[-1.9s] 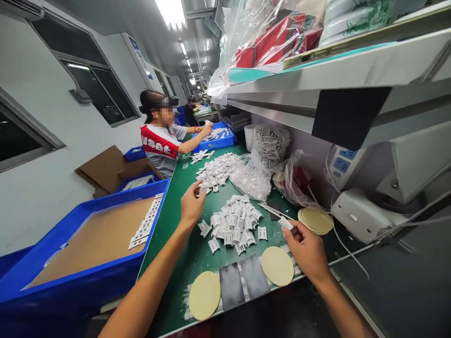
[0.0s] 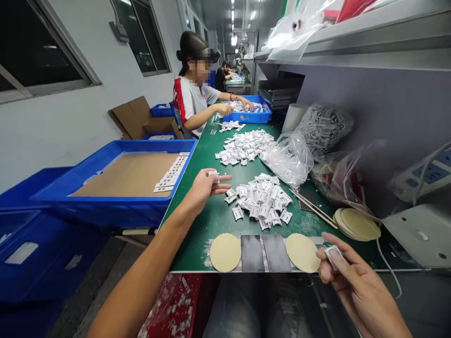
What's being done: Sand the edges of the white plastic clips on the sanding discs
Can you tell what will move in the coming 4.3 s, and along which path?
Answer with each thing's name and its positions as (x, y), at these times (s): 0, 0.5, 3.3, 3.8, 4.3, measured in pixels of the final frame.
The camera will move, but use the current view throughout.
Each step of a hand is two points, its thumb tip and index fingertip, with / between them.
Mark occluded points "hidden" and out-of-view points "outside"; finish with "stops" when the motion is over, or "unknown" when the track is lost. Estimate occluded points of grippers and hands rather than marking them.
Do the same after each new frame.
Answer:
white plastic clip: (213, 176) (224, 239) (208, 262) (223, 248) (223, 239)
white plastic clip: (334, 255) (311, 250) hidden (301, 247) (302, 240)
left hand: (223, 179)/(220, 171) (227, 239)/(227, 229) (208, 266)/(210, 264) (217, 249)/(225, 249) (219, 242)/(225, 241)
right hand: (331, 249)/(322, 237) (313, 254)/(306, 238) unknown

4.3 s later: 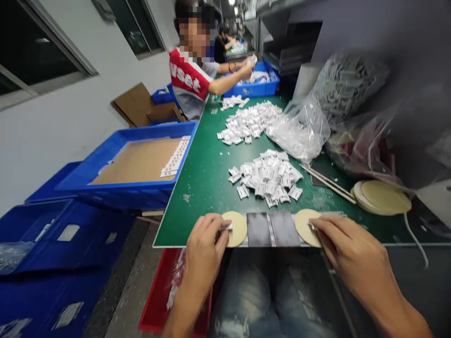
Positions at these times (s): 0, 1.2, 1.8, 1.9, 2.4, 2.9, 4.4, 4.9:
white plastic clip: (228, 226) (233, 234) (228, 222) (233, 230) (235, 227) (255, 242) hidden (195, 218)
white plastic clip: (312, 225) (312, 238) (327, 228) (314, 234) (313, 227) (292, 241) hidden hidden
left hand: (224, 229)/(230, 228) (234, 232)/(237, 232) (227, 226)/(224, 224) (232, 230)/(233, 227) (232, 236)/(234, 236) (249, 244)/(253, 244) unknown
right hand: (318, 234)/(312, 225) (318, 236)/(310, 235) (326, 230)/(325, 227) (318, 234)/(313, 230) (320, 238)/(316, 233) (300, 243)/(294, 240) unknown

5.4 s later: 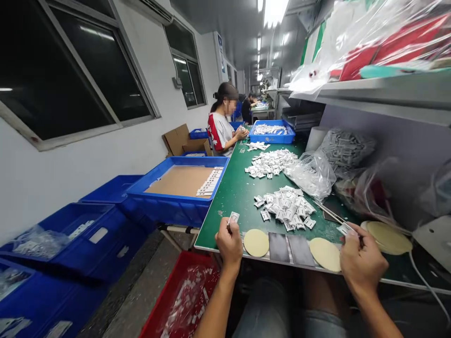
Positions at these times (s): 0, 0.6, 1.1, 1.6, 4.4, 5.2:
white plastic clip: (233, 219) (236, 218) (232, 214) (232, 221) (228, 215) (255, 242)
white plastic clip: (346, 229) (339, 230) (370, 217) (358, 229) (376, 240) (325, 257)
left hand: (232, 221)/(236, 227) (236, 216)/(235, 217) (230, 218)/(234, 224) (230, 222)/(235, 229) (228, 214)/(228, 213) (255, 238)/(257, 239)
right hand: (349, 233)/(348, 224) (337, 225)/(339, 221) (366, 222)/(355, 218) (351, 232)/(347, 230) (375, 237)/(359, 237) (331, 252)/(326, 253)

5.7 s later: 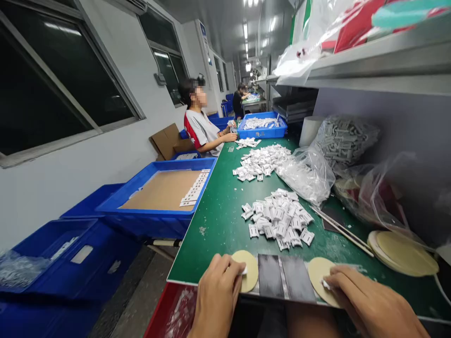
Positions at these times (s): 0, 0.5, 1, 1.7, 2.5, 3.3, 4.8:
white plastic clip: (243, 270) (225, 261) (246, 258) (256, 290) (244, 257) (242, 277) (247, 192)
white plastic clip: (327, 284) (349, 263) (320, 265) (309, 302) (332, 267) (329, 285) hidden
left hand: (238, 265)/(247, 263) (226, 263)/(233, 257) (238, 265)/(240, 269) (255, 278)/(259, 262) (241, 266)/(246, 259) (243, 277)/(255, 267) (248, 189)/(249, 192)
right hand: (331, 275)/(328, 276) (347, 274)/(344, 256) (332, 277)/(324, 271) (318, 296)/(305, 285) (339, 276)/(333, 275) (326, 283)/(318, 265) (347, 227)/(341, 216)

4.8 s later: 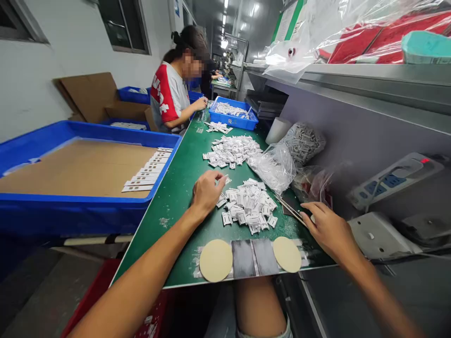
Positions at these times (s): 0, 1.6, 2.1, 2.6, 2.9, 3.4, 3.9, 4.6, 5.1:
white plastic clip: (224, 180) (226, 182) (248, 187) (245, 192) (248, 194) (249, 197) (249, 200) (241, 196) (246, 199)
red and dark gray sanding block: (290, 205) (269, 164) (278, 176) (272, 181) (268, 183) (262, 193) (277, 175) (267, 185) (267, 173)
left hand: (226, 178)/(225, 181) (232, 177)/(227, 178) (254, 186)/(250, 189) (250, 192)/(248, 192) (252, 194)/(250, 195) (256, 200)/(253, 204) (253, 201)/(253, 202) (240, 198)/(242, 194) (242, 204)/(246, 198)
right hand: (305, 215)/(300, 206) (271, 164)/(268, 161) (280, 172)/(270, 169) (277, 184)/(263, 173) (274, 181)/(263, 168) (270, 186)/(265, 178) (273, 186)/(268, 180) (274, 183)/(265, 176) (267, 187)/(264, 177)

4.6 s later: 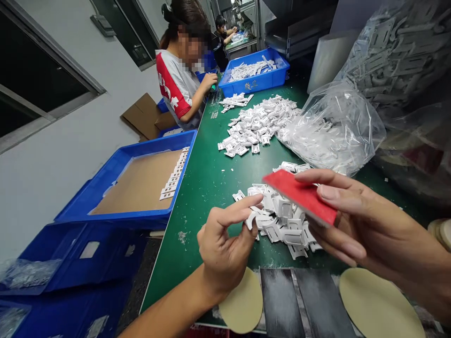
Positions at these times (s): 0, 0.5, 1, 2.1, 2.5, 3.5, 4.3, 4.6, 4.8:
white plastic clip: (252, 218) (260, 225) (260, 223) (261, 216) (261, 217) (256, 212) (257, 241) (264, 261) (268, 276)
red and dark gray sanding block: (300, 196) (299, 168) (316, 169) (297, 178) (287, 189) hidden (390, 227) stops
wooden-handled scraper knife: hidden hidden hidden hidden hidden (386, 240) (433, 254) outside (292, 334)
left hand: (253, 220)/(249, 219) (257, 230)/(255, 229) (257, 227)/(253, 225) (259, 224)/(260, 222) (256, 223)/(259, 220) (257, 218)/(261, 211) (261, 238)/(258, 255) (268, 249)/(262, 269) (271, 266)/(264, 282)
right hand: (319, 191)/(294, 174) (303, 198)/(292, 175) (316, 184)/(301, 160) (299, 198)/(288, 173) (296, 208)/(283, 188) unknown

